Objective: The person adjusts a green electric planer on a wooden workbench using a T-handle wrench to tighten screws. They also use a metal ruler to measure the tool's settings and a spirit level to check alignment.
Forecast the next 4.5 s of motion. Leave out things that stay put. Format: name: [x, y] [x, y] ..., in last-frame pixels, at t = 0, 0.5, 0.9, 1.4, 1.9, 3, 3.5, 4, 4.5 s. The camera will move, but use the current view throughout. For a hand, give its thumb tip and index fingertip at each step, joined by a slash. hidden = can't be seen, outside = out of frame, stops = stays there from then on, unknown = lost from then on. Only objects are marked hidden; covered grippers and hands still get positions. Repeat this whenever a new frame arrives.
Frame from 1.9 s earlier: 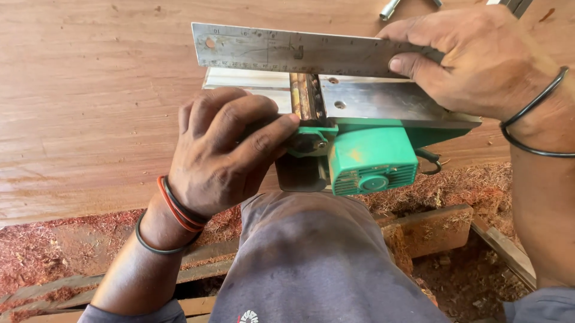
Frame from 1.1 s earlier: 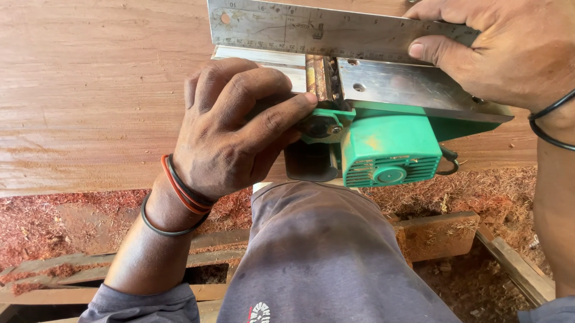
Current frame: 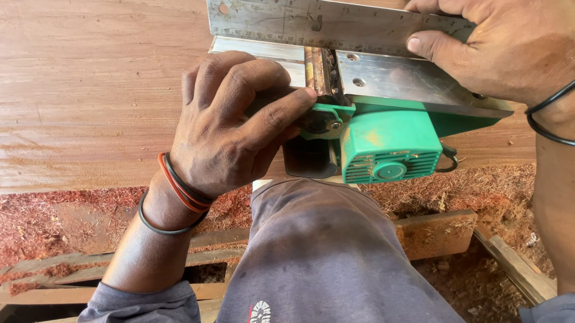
metal try square with spirit level: [359, 28] [362, 32] [364, 35] outside outside outside stops
silver T-handle wrench: outside outside outside outside outside [370, 50] [362, 63] [361, 63] [358, 65]
green electric planer: [361, 108] [360, 109] [360, 109] [360, 108] [363, 142] [356, 124] [356, 122] stops
left hand: [295, 124]/[311, 95] [301, 125]/[312, 96] [298, 127]/[311, 96] [295, 124]/[309, 96] [300, 161]/[316, 120] [304, 156]/[332, 124] stops
right hand: [411, 42]/[408, 18] [408, 44]/[407, 16] [407, 45]/[405, 20] [448, 12]/outside [490, 3]/outside [368, 40]/[371, 32] [349, 47]/[360, 63] [348, 49]/[357, 66] [348, 66]/[356, 63]

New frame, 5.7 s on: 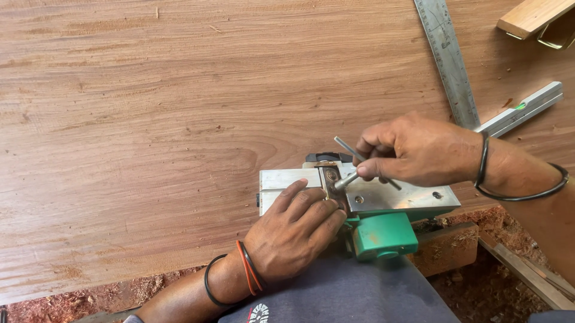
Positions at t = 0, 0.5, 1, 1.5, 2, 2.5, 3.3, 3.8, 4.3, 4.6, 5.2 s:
silver T-handle wrench: [361, 169] [361, 170] [358, 173] [358, 174] [364, 186] [367, 188] [366, 189] [364, 187] [365, 189] [366, 191] [384, 95]
right hand: [358, 170]/[363, 166] [350, 169]/[358, 174] [349, 178]/[355, 173] [352, 182]/[350, 169] [355, 193]/[359, 185] [356, 191]/[354, 187] [354, 194]/[355, 187] [350, 187]/[353, 185] [348, 184]/[349, 179] [347, 182]/[349, 165] [381, 94]/[377, 84]

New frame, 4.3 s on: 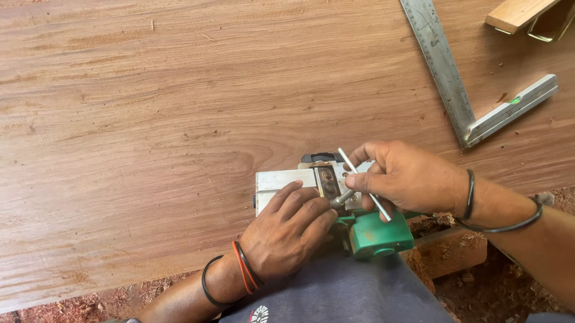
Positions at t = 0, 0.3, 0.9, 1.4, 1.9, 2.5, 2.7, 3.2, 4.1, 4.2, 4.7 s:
silver T-handle wrench: [360, 187] [361, 189] [378, 94] [385, 89] [385, 89] [385, 89] [385, 89] [385, 89] [385, 88] [385, 87] [377, 123]
right hand: [344, 183]/[346, 178] [343, 181]/[346, 164] [376, 93]/[372, 83] [382, 144]/[387, 142] [329, 174]/[331, 168] [332, 174]/[331, 169] [331, 174]/[332, 169] [328, 175]/[331, 169] [382, 99]/[395, 87] [382, 97]/[393, 86] [377, 131]/[369, 128]

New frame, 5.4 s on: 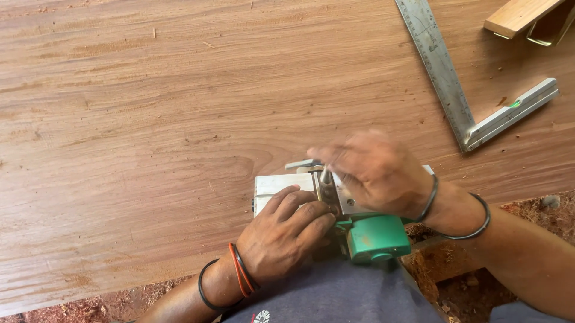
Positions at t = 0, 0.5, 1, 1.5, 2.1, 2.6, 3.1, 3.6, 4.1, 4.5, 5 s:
silver T-handle wrench: [327, 166] [326, 171] [325, 172] [326, 172] [325, 171] [326, 173] [325, 173] [324, 171] [329, 153] [378, 99] [379, 101]
right hand: [331, 170]/[309, 154] [328, 172]/[308, 155] [327, 173]/[307, 158] [326, 173]/[307, 159] [327, 175]/[308, 161] [325, 173]/[309, 161] [324, 172]/[308, 160] [324, 175]/[306, 160] [332, 157]/[317, 141] [369, 107]/[373, 99] [327, 182]/[334, 176]

